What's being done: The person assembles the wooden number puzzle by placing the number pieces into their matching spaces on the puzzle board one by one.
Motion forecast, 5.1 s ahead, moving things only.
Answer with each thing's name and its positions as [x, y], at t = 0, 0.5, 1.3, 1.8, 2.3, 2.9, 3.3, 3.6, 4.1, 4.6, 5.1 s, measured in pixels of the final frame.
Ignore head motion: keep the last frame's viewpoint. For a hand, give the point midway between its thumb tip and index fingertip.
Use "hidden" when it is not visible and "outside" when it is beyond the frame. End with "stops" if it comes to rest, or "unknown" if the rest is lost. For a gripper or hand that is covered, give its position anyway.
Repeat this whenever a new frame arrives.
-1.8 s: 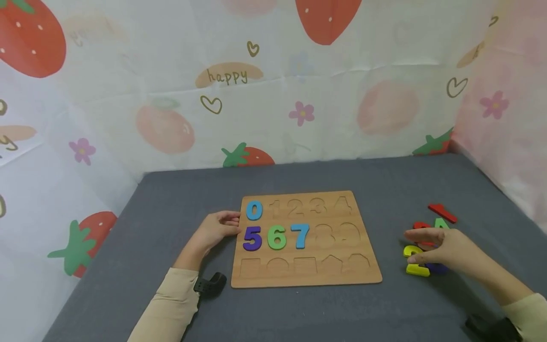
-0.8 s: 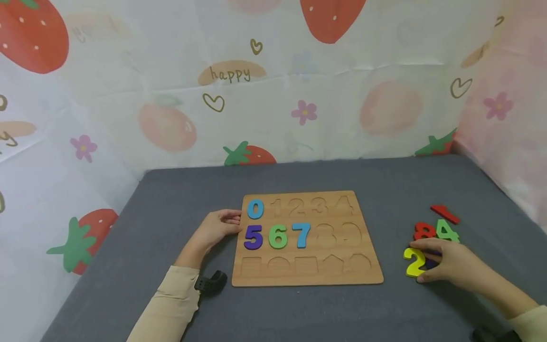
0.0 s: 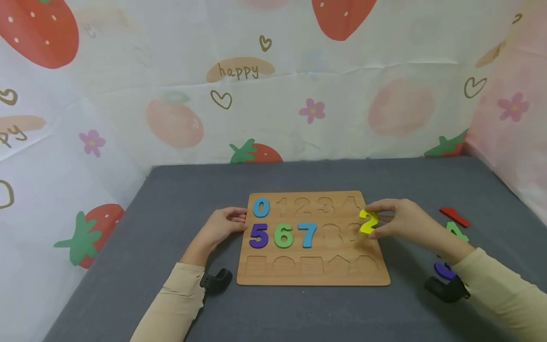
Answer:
yellow number 2 piece: [368, 222] [328, 207] [307, 202] [302, 204] stops
right hand: [355, 218] [320, 204] [300, 199] [296, 202] [295, 204] [296, 205] [314, 199] [343, 204] [377, 208] [409, 223] [427, 242]

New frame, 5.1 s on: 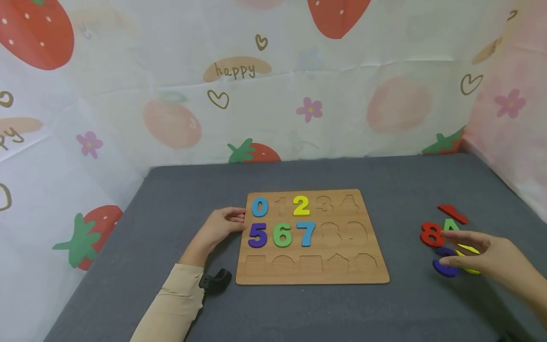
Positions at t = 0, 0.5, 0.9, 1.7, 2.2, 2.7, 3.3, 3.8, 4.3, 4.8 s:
purple number 3 piece: [446, 262] [446, 262] [445, 263] [425, 247] [373, 220] [345, 206] [330, 203] [327, 205] stops
right hand: [425, 239] [430, 247] [426, 252] [409, 239] [359, 215] [335, 202] [321, 201] [318, 202] stops

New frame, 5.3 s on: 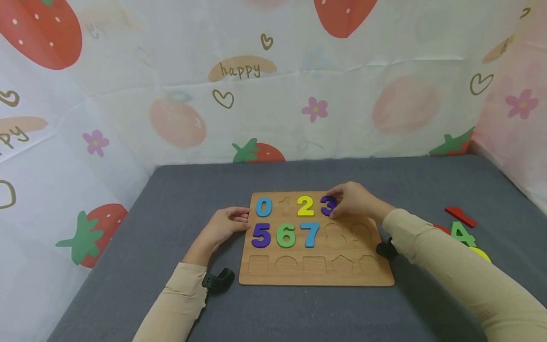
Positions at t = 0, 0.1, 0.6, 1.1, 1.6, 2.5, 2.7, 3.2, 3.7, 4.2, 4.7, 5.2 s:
red number 8 piece: [442, 230] [442, 230] [442, 230] [442, 230] [442, 230] [442, 230] [442, 230] [437, 243] [435, 241] [396, 227] [363, 227] [345, 230]
right hand: [320, 203] [321, 201] [356, 204] [405, 210] [419, 219] [423, 224] [421, 225] [416, 234] [413, 235] [378, 222] [348, 221] [333, 226]

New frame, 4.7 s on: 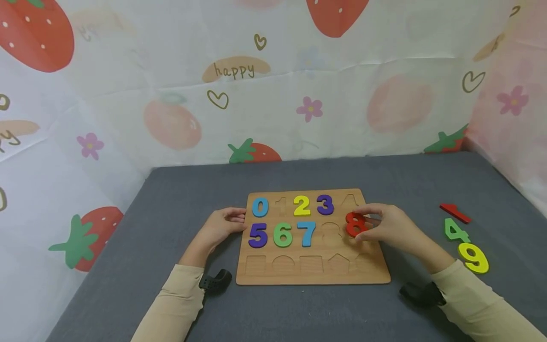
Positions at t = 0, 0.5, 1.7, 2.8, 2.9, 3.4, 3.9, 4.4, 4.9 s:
red number 8 piece: [356, 225] [339, 229] [331, 233] stops
right hand: [343, 220] [329, 225] [321, 231] [324, 224] [330, 220] [380, 222] [418, 231] [441, 239] [456, 241]

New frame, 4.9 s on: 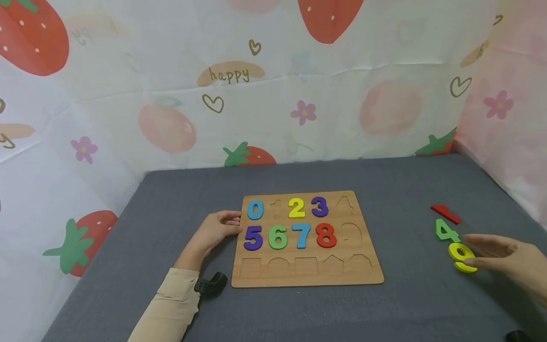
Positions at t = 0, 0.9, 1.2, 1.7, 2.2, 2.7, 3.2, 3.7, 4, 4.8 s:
yellow number 9 piece: [463, 257] [457, 258] [458, 258] [456, 256] [409, 242] [370, 237] [357, 233] [353, 234] stops
right hand: [447, 241] [441, 245] [440, 250] [436, 250] [393, 237] [356, 232] [344, 229] stops

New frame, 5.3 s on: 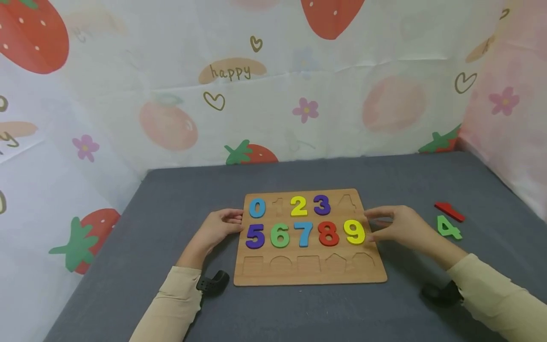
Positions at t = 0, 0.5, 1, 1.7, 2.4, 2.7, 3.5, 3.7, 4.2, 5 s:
green number 4 piece: [448, 227] [448, 227] [448, 227] [448, 227] [444, 229] [444, 230] [405, 212] [388, 207] [361, 202] [346, 202]
right hand: [353, 222] [394, 216] [418, 214] [426, 217] [427, 225] [426, 226] [389, 208] [375, 205] [349, 199] [336, 199]

